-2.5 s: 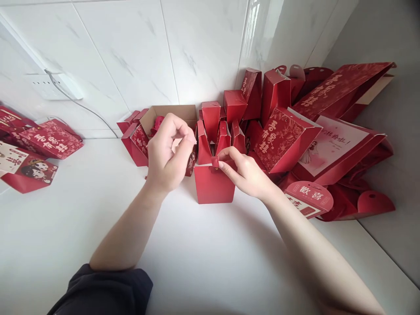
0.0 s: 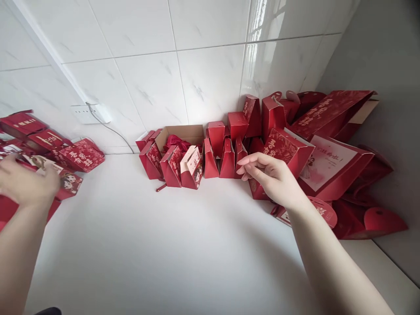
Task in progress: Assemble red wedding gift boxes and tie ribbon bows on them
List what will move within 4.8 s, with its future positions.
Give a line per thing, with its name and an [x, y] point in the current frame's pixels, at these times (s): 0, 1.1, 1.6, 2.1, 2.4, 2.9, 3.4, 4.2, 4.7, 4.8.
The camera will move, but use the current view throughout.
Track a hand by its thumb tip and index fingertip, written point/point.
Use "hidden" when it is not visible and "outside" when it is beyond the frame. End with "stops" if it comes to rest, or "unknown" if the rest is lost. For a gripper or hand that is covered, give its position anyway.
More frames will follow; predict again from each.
red floral gift box with gold characters: [171, 167] [171, 167] [175, 167] [179, 177] [182, 186] [191, 209] [238, 208] [227, 190] stops
cream and red gift box with cartoon couple: [192, 168] [192, 168] [192, 168] [196, 167] [198, 171] [212, 197] [267, 202] [255, 196] stops

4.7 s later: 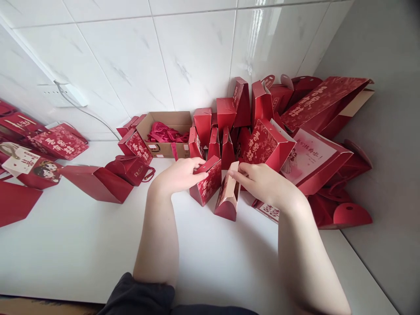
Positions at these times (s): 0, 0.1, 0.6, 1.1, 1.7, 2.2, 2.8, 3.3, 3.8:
red floral gift box with gold characters: [207, 181] [206, 181] [206, 180] [207, 178] [219, 161] [214, 168] [195, 180] [210, 174] [207, 172]
cream and red gift box with cartoon couple: [228, 193] [227, 193] [233, 195] [239, 199] [240, 202] [240, 202] [240, 202] [234, 196] [229, 189]
left hand: [207, 174]/[208, 166] [206, 175]/[207, 165] [203, 167]/[207, 170] [198, 158]/[200, 170] [217, 160]/[221, 164] [211, 157]/[213, 164] [189, 152]/[190, 157] [197, 151]/[199, 153] [205, 152]/[203, 154]
right hand: [234, 170]/[241, 184] [236, 173]/[243, 184] [236, 177]/[249, 187] [241, 169]/[245, 177] [233, 168]/[230, 158] [228, 174]/[225, 165] [236, 168]/[237, 166] [242, 172]/[238, 170] [228, 174]/[232, 168]

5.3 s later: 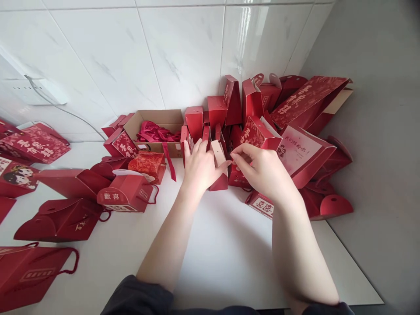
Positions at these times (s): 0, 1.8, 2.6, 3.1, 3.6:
red floral gift box with gold characters: [192, 153] hidden [185, 169] stops
cream and red gift box with cartoon couple: [219, 168] [217, 169] [213, 183] [214, 182] [213, 176]
right hand: [239, 156]/[235, 161] [257, 177]/[243, 173] [233, 172]/[226, 175] [232, 172]/[227, 175] [230, 169]/[227, 173]

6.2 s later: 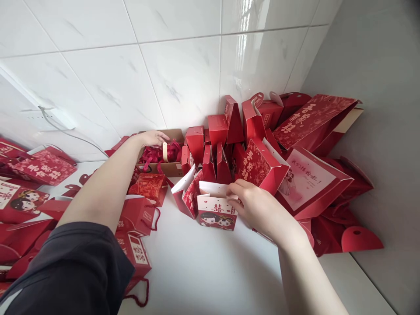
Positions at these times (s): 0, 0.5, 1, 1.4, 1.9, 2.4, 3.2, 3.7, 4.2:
tan handle strap: [165, 151] [172, 138] [182, 120] [192, 102] outside [265, 183] [228, 189] [220, 198] [224, 199]
left hand: [165, 146]/[169, 140] [177, 152]/[179, 150] [179, 141]/[176, 140] [175, 106]/[177, 111] [227, 9]/[233, 26] [237, 183]/[231, 200] [226, 183]/[229, 179] [234, 172]/[240, 171] [233, 170]/[239, 169]
right hand: [235, 198]/[233, 202] [235, 199]/[234, 204] [233, 200]/[233, 204] [231, 196]/[231, 197] [224, 193]/[229, 192] [256, 186]/[250, 164] [246, 176]/[239, 180] [237, 173]/[238, 180] [244, 171]/[243, 169]

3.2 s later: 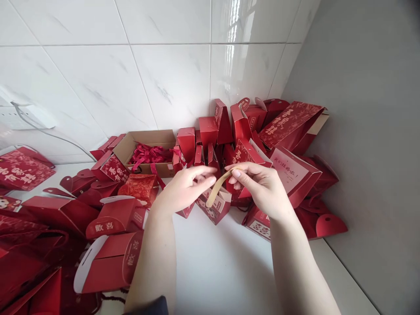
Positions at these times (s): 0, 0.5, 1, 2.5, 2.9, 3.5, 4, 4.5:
tan handle strap: [219, 185] [211, 193] [215, 195] [224, 189] [227, 184] stops
left hand: [217, 179]/[220, 176] [224, 168]/[230, 168] [223, 167]/[229, 166] [221, 169]/[228, 162] [222, 175]/[231, 167] [223, 175]/[229, 172] [224, 176]/[228, 176] [224, 180]/[224, 178]
right hand: [234, 172]/[228, 176] [226, 169]/[227, 176] [233, 168]/[232, 167] [232, 174]/[230, 170] [234, 174]/[231, 175] [235, 175]/[233, 177] [235, 176]/[233, 177] [231, 178]/[228, 179]

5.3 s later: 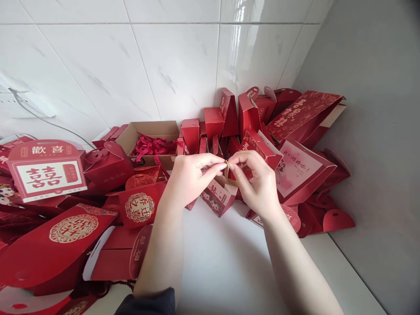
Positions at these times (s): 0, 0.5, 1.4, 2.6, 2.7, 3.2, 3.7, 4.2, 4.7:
tan handle strap: [227, 172] [231, 176] [234, 216] [228, 209] [236, 226] [232, 239] [232, 226] [228, 213] [232, 214]
left hand: [224, 167]/[228, 166] [224, 166]/[229, 162] [225, 202]/[221, 207] [221, 182]/[221, 194] [221, 182]/[224, 193] [227, 204]/[237, 195] [226, 204]/[240, 194] [229, 202]/[240, 195] [228, 198]/[238, 199]
right hand: [234, 166]/[230, 167] [236, 167]/[231, 166] [240, 199]/[238, 202] [230, 184]/[226, 185] [230, 184]/[224, 183] [233, 201]/[240, 206] [240, 196]/[238, 200] [244, 200]/[238, 201] [248, 200]/[241, 206]

